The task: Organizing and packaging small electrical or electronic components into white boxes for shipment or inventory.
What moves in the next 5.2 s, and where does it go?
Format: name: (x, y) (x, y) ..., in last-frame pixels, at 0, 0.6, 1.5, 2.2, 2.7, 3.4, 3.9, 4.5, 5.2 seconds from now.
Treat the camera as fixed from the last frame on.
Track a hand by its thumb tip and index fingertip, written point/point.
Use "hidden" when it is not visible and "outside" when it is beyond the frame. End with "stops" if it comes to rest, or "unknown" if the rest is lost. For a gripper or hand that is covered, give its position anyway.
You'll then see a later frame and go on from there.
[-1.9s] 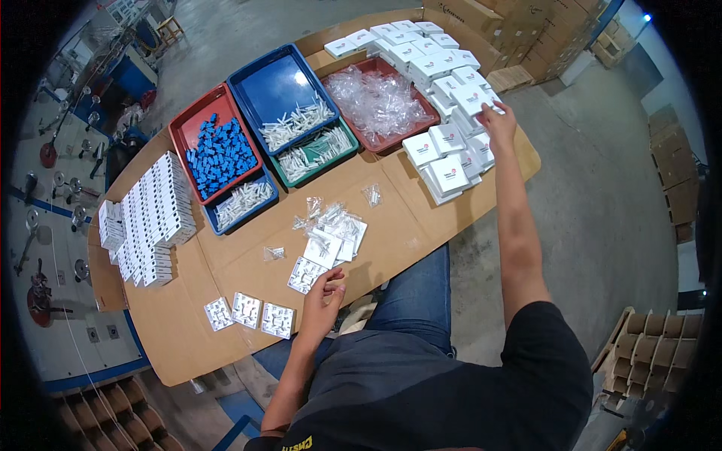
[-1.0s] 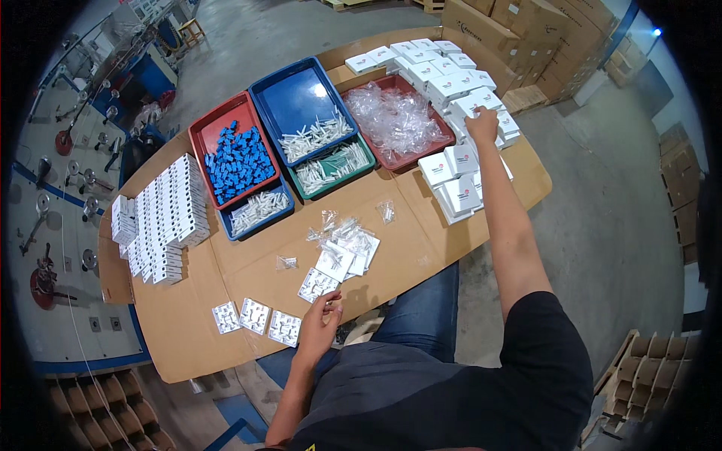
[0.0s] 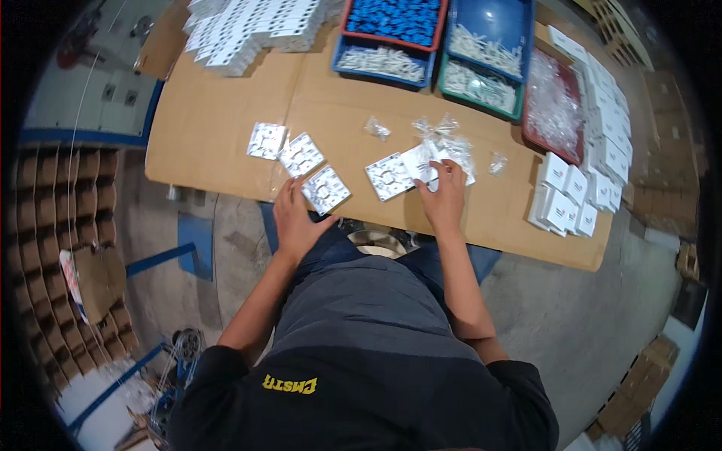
white square socket base: (325, 189) (327, 181) (384, 182) (373, 179) (392, 181) (401, 164) (420, 193) (465, 205) hidden
white square cover with logo: (421, 162) (463, 161) (437, 182) (385, 176) (400, 187) (402, 160) (426, 187) (478, 203) (577, 186)
left hand: (330, 212)/(300, 178) (333, 201)/(313, 169) (365, 165)/(397, 150) (358, 161)/(385, 136) (399, 197)/(405, 152) (390, 179)/(382, 155) (407, 198)/(411, 178) (420, 180)/(427, 171) (590, 437)/outside
right hand: (418, 183)/(430, 164) (467, 174)/(474, 149) (458, 181)/(446, 148) (371, 202)/(400, 162) (446, 152)/(413, 164) (427, 178)/(438, 160) (424, 208)/(428, 191) (472, 217)/(491, 186) (570, 187)/(584, 199)

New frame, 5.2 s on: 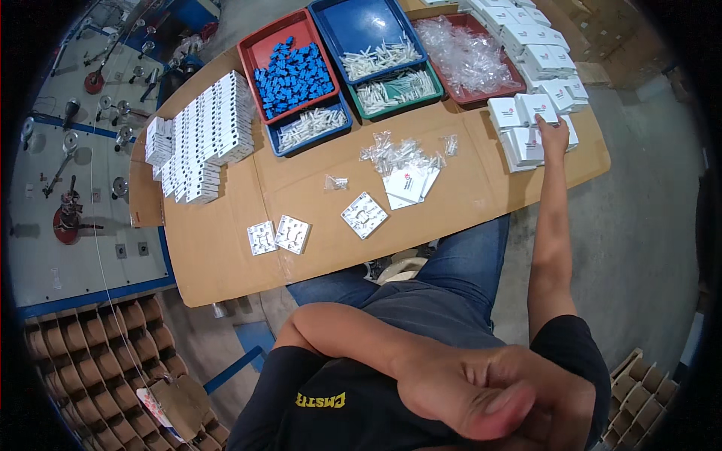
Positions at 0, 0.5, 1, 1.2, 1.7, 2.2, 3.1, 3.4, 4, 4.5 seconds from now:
white square socket base: (364, 214) (364, 214) (364, 214) (364, 214) (367, 214) (370, 219) (339, 219) (326, 221) (318, 227) (319, 224)
white square cover with logo: (406, 184) (406, 184) (406, 184) (406, 184) (391, 187) (371, 188) (309, 218) (276, 239) (258, 250) (267, 249)
left hand: (486, 412)/outside (458, 379)/outside (430, 343)/(479, 412) (442, 287)/(444, 284) (375, 236)/(347, 204) (381, 236)/(349, 193) (306, 217)/(331, 185) (299, 224)/(319, 185) (299, 236)/(312, 196) (334, 228)/(322, 195)
right hand: (533, 114)/(554, 115) (525, 115)/(551, 114) (505, 109)/(514, 102) (427, 179)/(427, 172) (420, 193)/(417, 173) (441, 159)/(398, 164) (360, 224)/(360, 188) (339, 240)/(340, 198) (335, 256)/(331, 205) (337, 239)/(332, 201)

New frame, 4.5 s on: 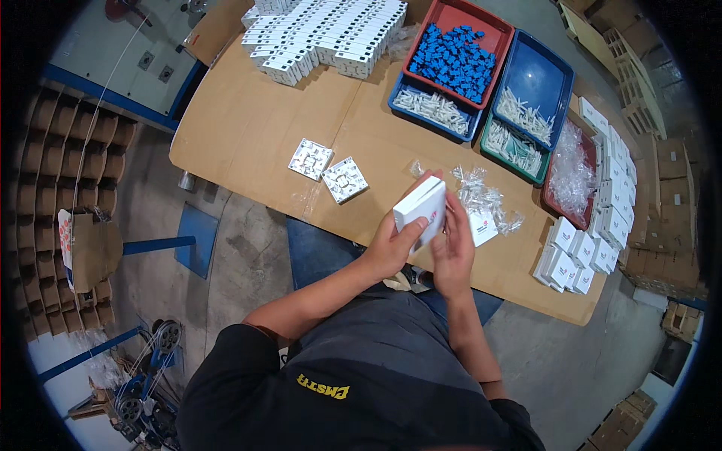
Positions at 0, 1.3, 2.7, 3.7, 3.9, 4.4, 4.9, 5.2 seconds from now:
white square socket base: (416, 206) (429, 221) hidden hidden hidden hidden hidden hidden
white square socket base: (344, 179) (344, 179) (344, 179) (339, 178) (347, 178) (410, 192) (446, 231) (445, 222)
white square cover with logo: (425, 214) (435, 220) (582, 271) (588, 277) stops
white square cover with logo: (482, 227) (482, 227) (482, 227) (476, 223) (499, 231) (526, 245) (499, 229) (489, 231)
left hand: (427, 222)/(427, 181) (413, 218)/(410, 202) (432, 264)/(437, 251) (343, 200)/(326, 167) (343, 193)/(326, 160) (397, 195)/(389, 156) (436, 195)/(453, 202) (428, 187)/(456, 189)
right hand: (426, 234)/(441, 197) (436, 232)/(460, 203) (573, 273)/(583, 281) (467, 236)/(483, 220) (488, 241)/(505, 224) (538, 253)/(518, 223) (516, 234)/(493, 204) (490, 232)/(486, 206)

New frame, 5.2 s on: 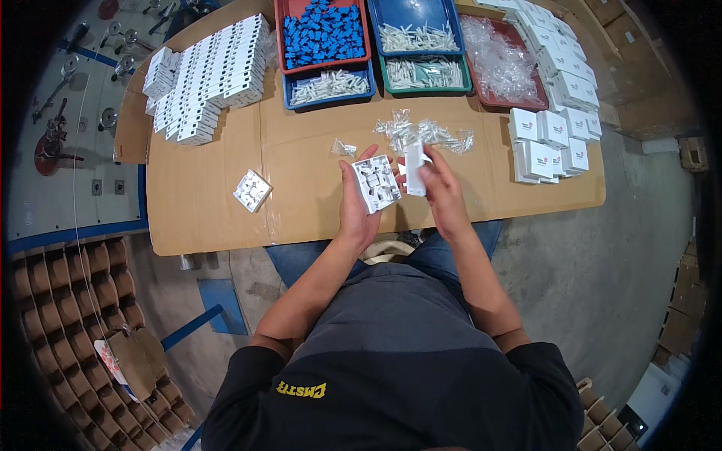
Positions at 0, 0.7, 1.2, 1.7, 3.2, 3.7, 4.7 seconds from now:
white square socket base: (376, 184) (359, 178) (357, 168) (390, 194) hidden hidden hidden
white square cover with logo: (414, 169) (370, 175) (367, 169) (396, 194) (549, 162) (548, 161) (559, 160)
left hand: (342, 162)/(377, 147) (328, 167)/(366, 139) (374, 175)/(364, 137) (404, 210)/(400, 160) (402, 205)/(405, 195) stops
right hand: (423, 169)/(411, 146) (367, 209)/(383, 159) (374, 204)/(384, 157) (430, 140)/(399, 166) (525, 168)/(548, 163) (527, 174)/(550, 161) (539, 167)/(564, 168)

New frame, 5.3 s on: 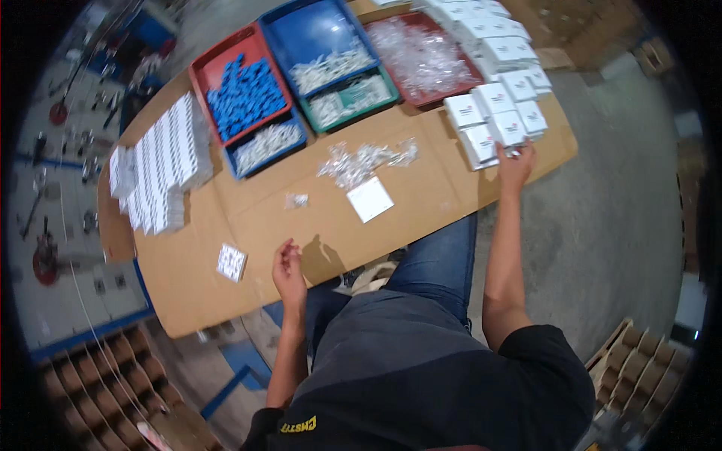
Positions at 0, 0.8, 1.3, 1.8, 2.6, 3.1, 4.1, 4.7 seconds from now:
white square socket base: (231, 263) (234, 260) (246, 234) (302, 231) (314, 234) (318, 243) (321, 249) (328, 247)
white square cover with logo: (370, 200) (396, 195) (379, 197) (356, 202) (319, 233) (323, 241) (323, 248) (330, 246)
left hand: (292, 252)/(289, 241) (247, 268)/(219, 262) (231, 249)/(229, 228) (276, 222)/(302, 202) (296, 220)/(323, 207) (309, 228)/(333, 220) (341, 253)/(336, 237) (346, 253)/(343, 239)
right hand: (496, 145)/(521, 138) (397, 192)/(401, 184) (400, 166)/(364, 174) (364, 190)/(347, 174) (321, 262)/(311, 213) (330, 274)/(314, 225) (313, 208)/(322, 220) (316, 209)/(332, 219)

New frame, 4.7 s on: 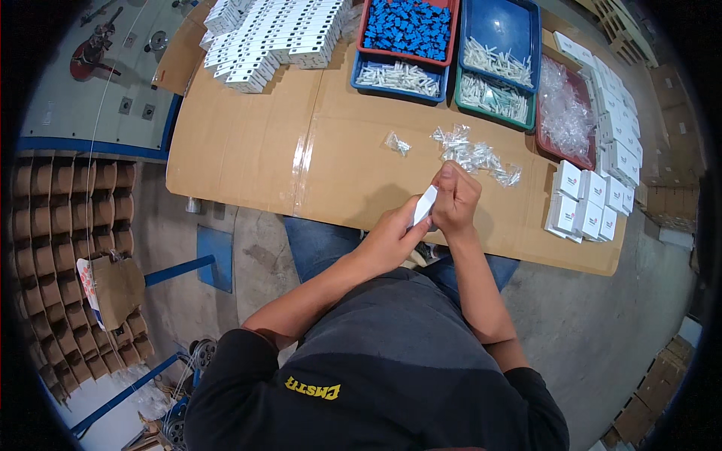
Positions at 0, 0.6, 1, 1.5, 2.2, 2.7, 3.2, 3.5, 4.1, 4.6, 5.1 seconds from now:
white square socket base: (422, 207) (421, 175) (435, 184) (419, 188) (419, 229) hidden hidden hidden hidden hidden hidden
white square cover with logo: (428, 209) (424, 185) (435, 178) (418, 194) (423, 231) (568, 179) stops
left hand: (427, 223)/(429, 208) (416, 197)/(409, 174) (421, 196)/(423, 169) (406, 193)/(408, 177) (426, 214)/(431, 185) (398, 192)/(397, 170) (370, 180)/(369, 164) (368, 174)/(362, 154) (375, 176)/(363, 156) (368, 164)/(358, 146) (362, 144)/(351, 128)
right hand: (438, 167)/(438, 185) (445, 186)/(442, 174) (440, 199)/(446, 176) (429, 201)/(435, 188) (428, 255)/(436, 208) (550, 182)/(574, 183) (557, 183)/(576, 184) (546, 181)/(560, 177) (510, 171)/(517, 173) (522, 176)/(518, 168) (520, 169)/(511, 163)

